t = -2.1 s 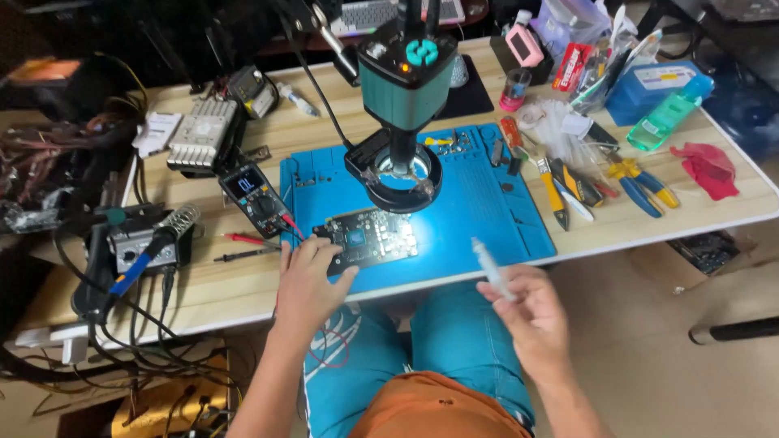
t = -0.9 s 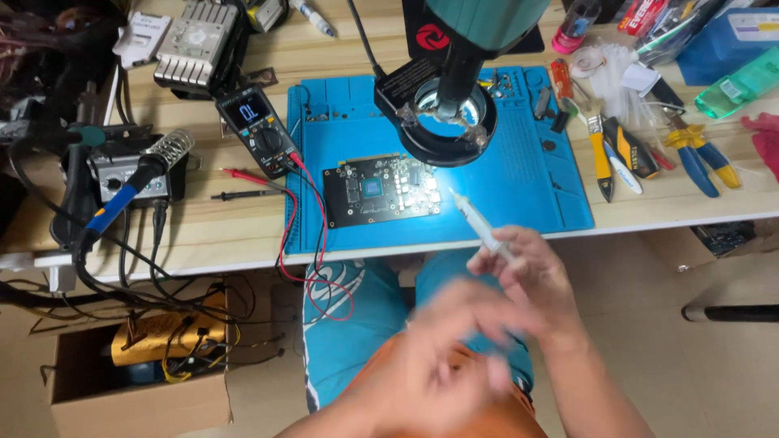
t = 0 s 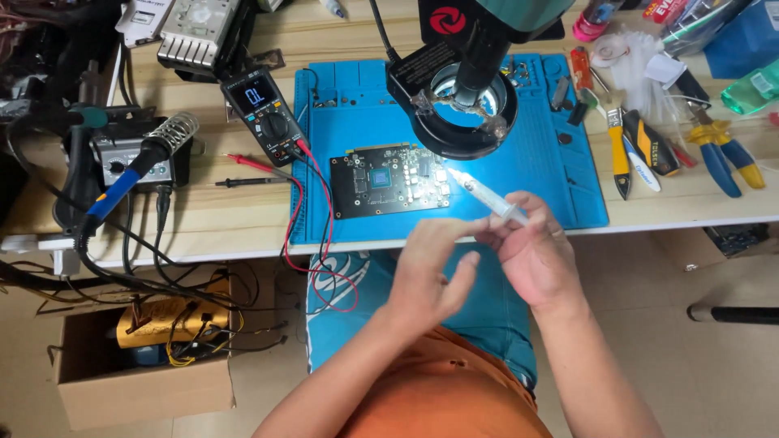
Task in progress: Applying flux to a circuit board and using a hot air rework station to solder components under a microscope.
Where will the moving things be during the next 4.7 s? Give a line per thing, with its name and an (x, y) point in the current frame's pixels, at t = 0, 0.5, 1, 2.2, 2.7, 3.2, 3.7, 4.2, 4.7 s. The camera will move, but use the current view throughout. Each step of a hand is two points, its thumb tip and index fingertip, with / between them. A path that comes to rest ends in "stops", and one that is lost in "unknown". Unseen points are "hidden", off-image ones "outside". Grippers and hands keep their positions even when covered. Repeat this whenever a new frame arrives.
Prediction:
clear flux syringe: (489, 198) (486, 204) (469, 205) (465, 204) (464, 203) (464, 203) (464, 203) (463, 203) (496, 190)
left hand: (475, 257)/(487, 228) (461, 239)/(467, 192) (454, 240)/(457, 194) stops
right hand: (539, 219)/(513, 196) (530, 222)/(504, 201) (497, 229)/(485, 204) (484, 225)/(471, 201) (481, 218)/(471, 201) (479, 220)/(471, 200) (480, 220)/(470, 200) (482, 223)/(473, 202) (514, 225)/(512, 196)

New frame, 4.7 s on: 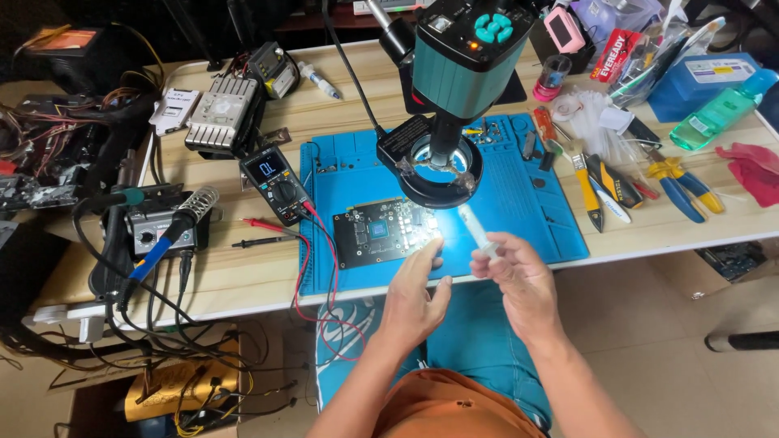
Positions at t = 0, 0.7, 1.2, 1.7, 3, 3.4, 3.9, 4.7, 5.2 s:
clear flux syringe: (476, 230) (595, 176) hidden hidden hidden hidden hidden hidden hidden
blue-handled soldering iron: (155, 253) (155, 253) (155, 253) (155, 253) (155, 253) (155, 253) (155, 253) (49, 287) (119, 356)
black power cord with plug: hidden hidden (131, 334) (123, 327) (210, 434) (289, 437) (137, 342) hidden hidden
left hand: (447, 279)/(442, 238) (394, 345)/(402, 326) (159, 407)/(169, 384) (111, 330)/(110, 317) (251, 436)/(264, 432) (326, 425)/(326, 412) (175, 360)/(99, 342) outside/(5, 300) (55, 391)/(77, 373)
right hand: (495, 259)/(492, 234) (585, 212)/(597, 191) (582, 203)/(582, 202) (575, 268)/(580, 254) (404, 379)/(395, 374) (336, 420)/(334, 418) (390, 367)/(384, 372) (411, 338)/(403, 338) (403, 342)/(396, 343)

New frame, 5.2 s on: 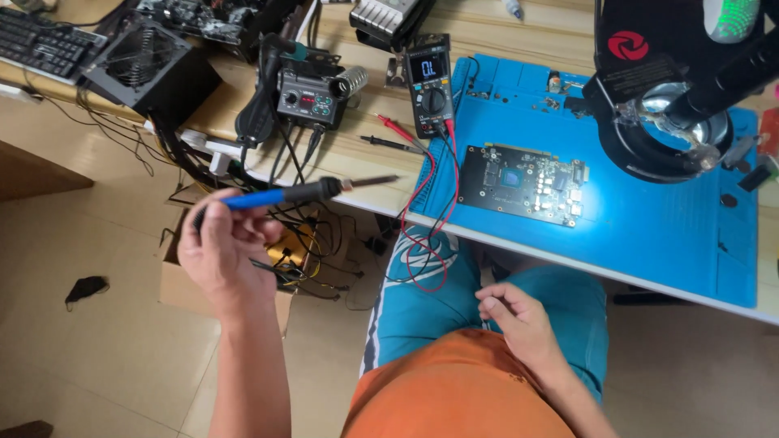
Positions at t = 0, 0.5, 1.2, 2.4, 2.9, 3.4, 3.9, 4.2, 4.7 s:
blue-handled soldering iron: (268, 197) (361, 261) (367, 276) (274, 156) (440, 278) (481, 301) (479, 309) (478, 315) (482, 317)
left hand: (223, 203)/(238, 197) (318, 262)/(327, 247) (333, 289)/(335, 272) (246, 181)/(242, 168) (407, 287)/(410, 274) (492, 315)/(494, 280) (502, 311)/(505, 307) (505, 320)/(515, 316) (513, 317)/(525, 309)
right hand: (488, 298)/(479, 297) (496, 281)/(488, 260) (515, 259)/(504, 256) (515, 296)/(501, 300) (522, 280)/(504, 255) (523, 295)/(506, 277) (514, 312)/(505, 293) (515, 316)/(506, 296) (519, 318)/(509, 301)

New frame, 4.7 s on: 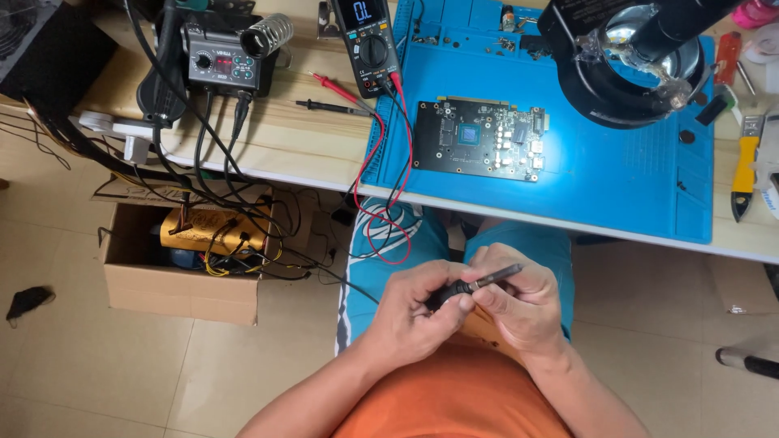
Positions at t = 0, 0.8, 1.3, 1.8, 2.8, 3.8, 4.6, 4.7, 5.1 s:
blue-handled soldering iron: (441, 296) (443, 302) (434, 281) (325, 254) (202, 89) (209, 57) (219, 72) stops
black power cord with plug: hidden hidden hidden hidden hidden hidden (236, 223) (242, 234) (343, 280)
left hand: (471, 297)/(484, 284) (475, 307)/(487, 303) (423, 309)/(435, 279) (276, 292)/(280, 280) (171, 119)/(161, 118) (182, 77)/(172, 67) (248, 231)/(253, 227) (252, 240)/(259, 236) (345, 291)/(351, 286)
right hand: (478, 295)/(467, 277) (487, 306)/(472, 288) (504, 272)/(496, 254) (444, 281)/(425, 269) (460, 266)/(448, 259) (458, 267)/(447, 260) (449, 273)/(439, 262) (442, 280)/(433, 267) (344, 299)/(343, 282)

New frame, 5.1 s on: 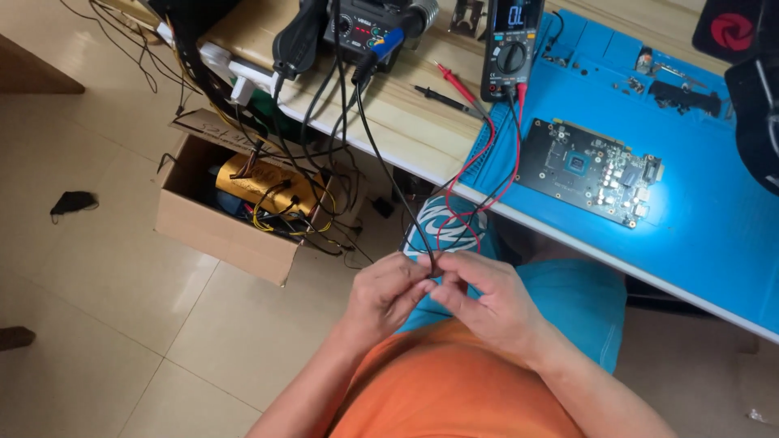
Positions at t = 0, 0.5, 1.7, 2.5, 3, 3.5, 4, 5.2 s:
black power cord with plug: (432, 270) (432, 250) (410, 274) (247, 279) (303, 189) (310, 184) (314, 180) (291, 135)
left hand: (432, 281)/(435, 277) (345, 233)/(346, 226) (298, 269)/(298, 266) (187, 243)/(189, 233) (278, 157)/(281, 148) (273, 134)/(285, 131) (290, 135)/(291, 129) (290, 117)/(292, 113)
right hand: (433, 288)/(431, 271) (502, 254)/(482, 256) (501, 260)/(486, 265) (488, 281)/(476, 257) (509, 295)/(505, 287) (501, 300)/(496, 293) (501, 302)/(495, 294) (497, 298)/(490, 289)

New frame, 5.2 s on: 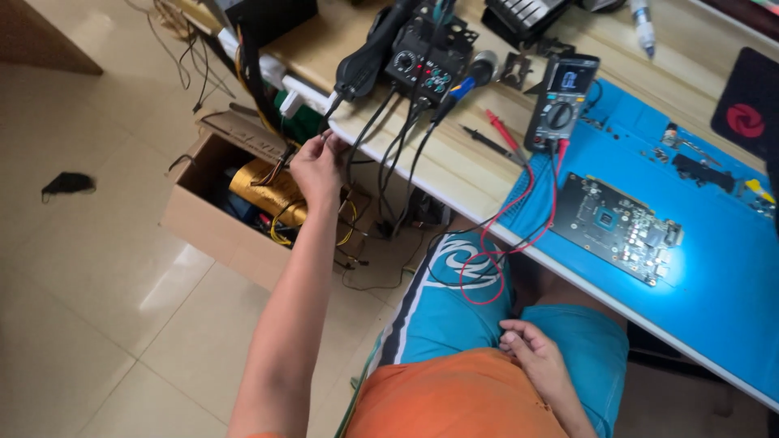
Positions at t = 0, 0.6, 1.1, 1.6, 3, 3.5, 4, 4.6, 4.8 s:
black power cord with plug: (332, 152) (340, 181) hidden hidden hidden hidden hidden hidden hidden
metal tweezers: hidden hidden hidden hidden hidden hidden hidden (665, 386) (673, 401)
left hand: (334, 135)/(336, 131) (311, 157)/(303, 144) (374, 74)/(351, 56) (454, 95)/(449, 71) unknown
right hand: (509, 334)/(501, 325) (514, 335)/(504, 326) (511, 344)/(498, 332) (620, 351)/(615, 340) outside unknown

